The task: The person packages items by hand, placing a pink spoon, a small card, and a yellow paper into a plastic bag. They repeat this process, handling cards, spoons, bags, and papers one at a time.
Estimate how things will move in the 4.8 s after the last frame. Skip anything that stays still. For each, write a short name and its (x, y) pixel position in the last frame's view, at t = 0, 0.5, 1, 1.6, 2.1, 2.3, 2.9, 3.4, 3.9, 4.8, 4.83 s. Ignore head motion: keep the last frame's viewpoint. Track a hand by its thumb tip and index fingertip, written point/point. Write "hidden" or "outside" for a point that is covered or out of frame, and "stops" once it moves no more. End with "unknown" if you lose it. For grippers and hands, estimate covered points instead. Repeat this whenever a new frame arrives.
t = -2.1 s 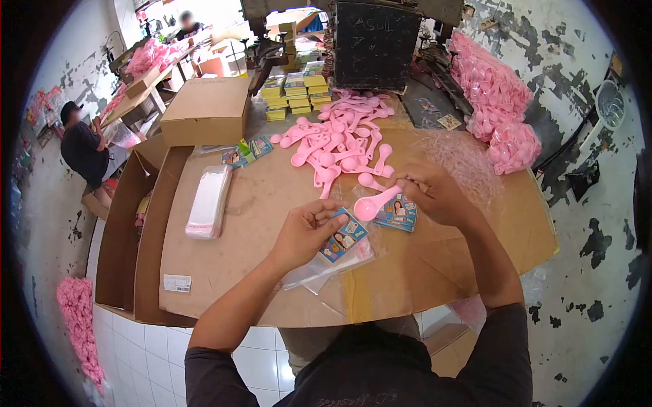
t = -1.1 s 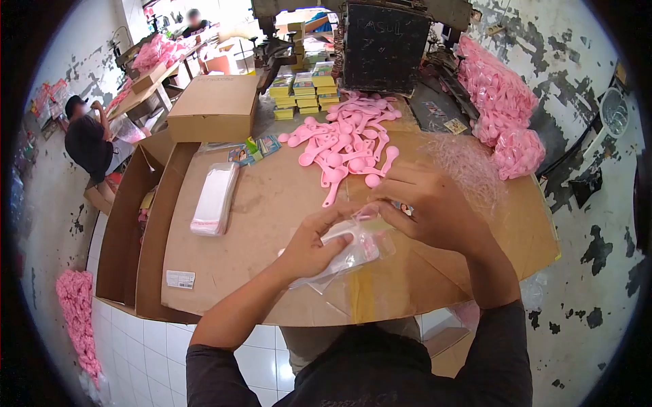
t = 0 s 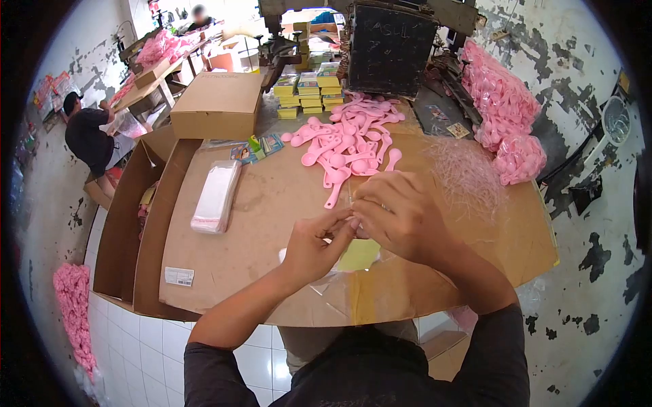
blue picture card with yellow back: (359, 255) (358, 247) (359, 245) (371, 232) (370, 243) (374, 240) (374, 240) (373, 241) (365, 226) hidden hidden
clear plastic bag: (359, 250) (358, 239) (361, 238) (371, 227) (370, 240) (374, 237) (374, 240) (373, 241) (365, 226) hidden hidden
left hand: (354, 226)/(353, 210) (347, 214)/(351, 199) (346, 211)/(349, 197) (354, 216)/(359, 207) (352, 215)/(359, 209) (353, 216)/(358, 206) (355, 219)/(360, 211) (355, 219)/(360, 211) (352, 230)/(353, 222) (351, 232)/(343, 214) (350, 233)/(341, 215)
right hand: (365, 224)/(364, 207) (452, 169)/(447, 173) (439, 186)/(436, 167) (386, 212)/(378, 208) (389, 219)/(383, 217) (389, 212)/(382, 211) (393, 215)/(386, 213) (393, 218)/(384, 208) (390, 225)/(382, 212) (411, 213)/(410, 195) (411, 212)/(411, 196)

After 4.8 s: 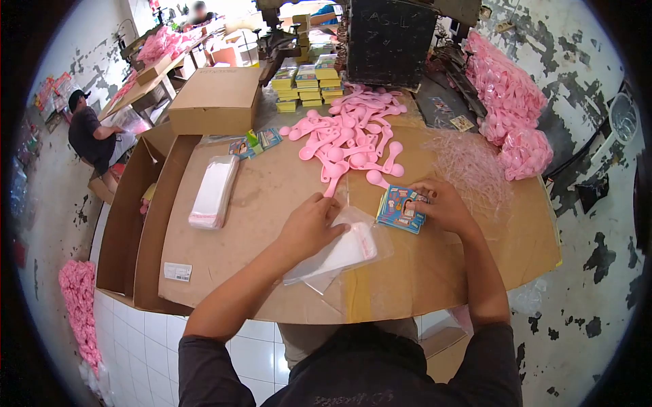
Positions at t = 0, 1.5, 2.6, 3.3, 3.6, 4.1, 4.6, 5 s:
pink plastic spoon: (392, 155) (392, 155) (392, 155) (388, 183) (373, 195) (337, 261) (365, 222) (342, 275)
blue picture card with yellow back: (401, 208) (380, 239) (350, 245) (346, 237) (348, 247) (343, 257) stops
clear plastic bag: (334, 250) (340, 222) (345, 242) (342, 238) (345, 247) (339, 254) (359, 223) (346, 249)
left hand: (346, 229)/(338, 211) (331, 202)/(332, 194) (355, 236)/(358, 205) (352, 222)/(355, 201) (356, 225)/(361, 212) (352, 231)/(362, 219) (355, 238)/(359, 205) (345, 226)/(347, 199)
right hand: (410, 208)/(410, 191) (385, 240)/(376, 230) (375, 230)/(372, 225) (400, 165)/(397, 144) (389, 177)/(386, 153) (369, 212)/(359, 202) (371, 213)/(370, 196) (357, 216)/(353, 199)

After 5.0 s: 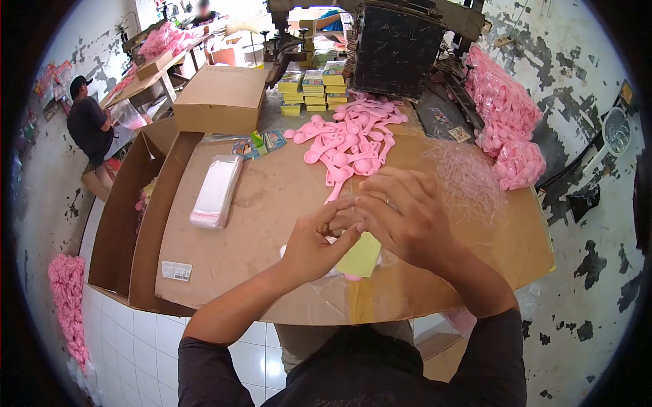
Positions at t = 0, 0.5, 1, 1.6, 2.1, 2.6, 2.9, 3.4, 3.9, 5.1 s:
pink plastic spoon: (354, 275) (347, 280) (342, 282) hidden hidden (373, 263) (371, 265) (371, 266) (373, 267) hidden
blue picture card with yellow back: (360, 255) (359, 261) (359, 264) (359, 244) (368, 235) (372, 239) (372, 240) (371, 241) (372, 240) hidden
clear plastic bag: (360, 249) (360, 256) (359, 260) (360, 235) (368, 231) (372, 239) (372, 240) (372, 242) (372, 242) hidden
left hand: (356, 228)/(357, 202) (365, 239)/(368, 210) (364, 242)/(366, 213) (355, 217)/(359, 197) (356, 214)/(359, 201) (356, 223)/(363, 212) (355, 223)/(364, 214) (358, 223)/(364, 216) (356, 224)/(364, 214) (262, 157)/(262, 144)
right hand: (372, 217)/(369, 201) (400, 198)/(402, 182) (378, 213)/(381, 208) (496, 174)/(490, 153) (383, 223)/(374, 210) (389, 218)/(381, 213) (391, 217)/(381, 213) (389, 223)/(383, 220) (389, 230)/(384, 218) (408, 211)/(406, 193)

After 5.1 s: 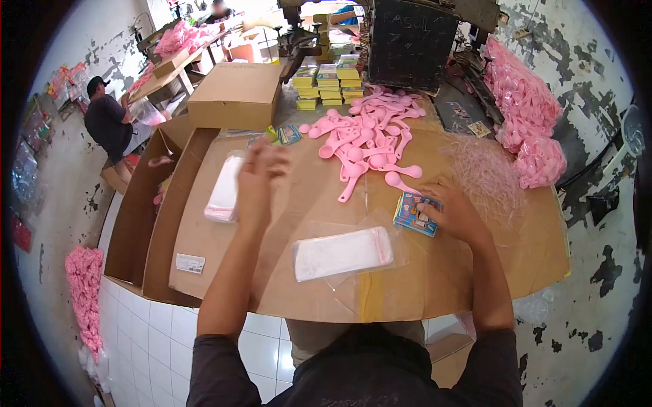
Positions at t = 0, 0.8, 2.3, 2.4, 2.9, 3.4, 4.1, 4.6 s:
pink plastic spoon: (401, 185) (401, 185) (401, 182) (404, 181) (399, 200) (360, 247) (382, 225) (354, 287)
blue picture card with yellow back: (418, 213) (417, 210) (356, 235) (355, 235) (359, 234) (362, 253) (390, 240) (365, 266)
clear plastic bag: (342, 252) (355, 240) (353, 237) (352, 237) (355, 238) (359, 252) (386, 226) (365, 259)
left hand: (272, 152)/(273, 139) (362, 225)/(361, 216) (362, 216)/(366, 207) (362, 215)/(366, 205) (365, 215)/(368, 205) (371, 227)/(380, 222) (373, 238)/(379, 208) (371, 239)/(371, 209)
right hand: (423, 208)/(421, 190) (419, 205)/(417, 194) (413, 186)/(412, 180) (417, 187)/(415, 178) (419, 189)/(414, 188) (398, 208)/(368, 186) (389, 212)/(390, 200) (372, 215)/(374, 206)

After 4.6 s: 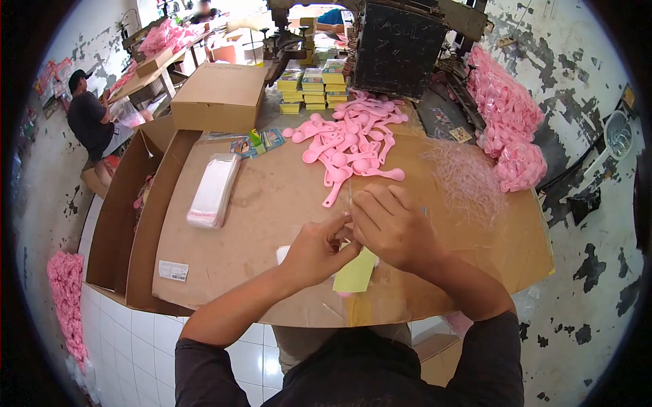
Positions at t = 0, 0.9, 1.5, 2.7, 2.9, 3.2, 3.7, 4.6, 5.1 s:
pink plastic spoon: (345, 292) (356, 275) (358, 266) (364, 253) (362, 254) (193, 111) hidden hidden hidden
blue picture card with yellow back: (354, 271) (357, 252) (363, 241) (363, 226) (363, 222) (170, 124) hidden hidden hidden
clear plastic bag: (354, 264) (357, 243) (363, 239) (363, 229) (362, 226) (174, 123) hidden hidden hidden
blue picture card with yellow back: (403, 218) (403, 218) (403, 218) (403, 218) (403, 218) (403, 218) (403, 218) (396, 215) (387, 223)
clear plastic bag: hidden hidden hidden hidden hidden (327, 258) (335, 258) (334, 241) (338, 241)
left hand: (359, 244)/(358, 214) (355, 224)/(355, 208) (352, 220)/(356, 211) (350, 210)/(354, 195) (349, 223)/(348, 216) (170, 151)/(181, 133) (348, 242)/(341, 221) (341, 223)/(344, 209) (342, 216)/(349, 218)
right hand: (361, 220)/(363, 211) (381, 234)/(374, 211) (381, 217)/(373, 213) (381, 228)/(370, 212) (384, 221)/(372, 204) (415, 200)/(408, 184) (412, 219)/(412, 207) (403, 212)/(401, 199) (394, 222)/(389, 212)

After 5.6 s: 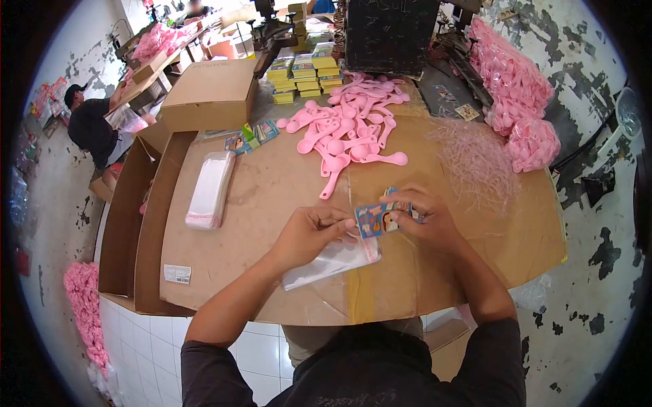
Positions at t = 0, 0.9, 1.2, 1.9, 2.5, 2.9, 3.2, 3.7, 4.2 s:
pink plastic spoon: (388, 158) (374, 156) (383, 179) (379, 185) (334, 259) (362, 218) (350, 245) (332, 282) (349, 276)
blue picture card with yellow back: (381, 218) (339, 241) (339, 237) (341, 240) (341, 259) (366, 243) (352, 253) (343, 260) (350, 252)
clear plastic bag: (334, 247) (336, 243) (335, 242) (337, 243) (335, 257) (363, 228) (354, 240) (344, 255) (350, 242)
left hand: (352, 224)/(355, 225) (347, 218)/(352, 214) (345, 216)/(351, 207) (350, 220)/(355, 209) (345, 223)/(356, 211) (348, 239)/(355, 206) (348, 230)/(352, 203) (346, 233)/(347, 210) (345, 225)/(345, 204)
right hand: (395, 215)/(387, 188) (380, 162)/(374, 146) (386, 167)/(392, 133) (385, 170)/(394, 140) (362, 233)/(356, 225) (365, 215)/(363, 203) (363, 202)/(360, 187) (366, 192)/(369, 185) (447, 189)/(442, 170)

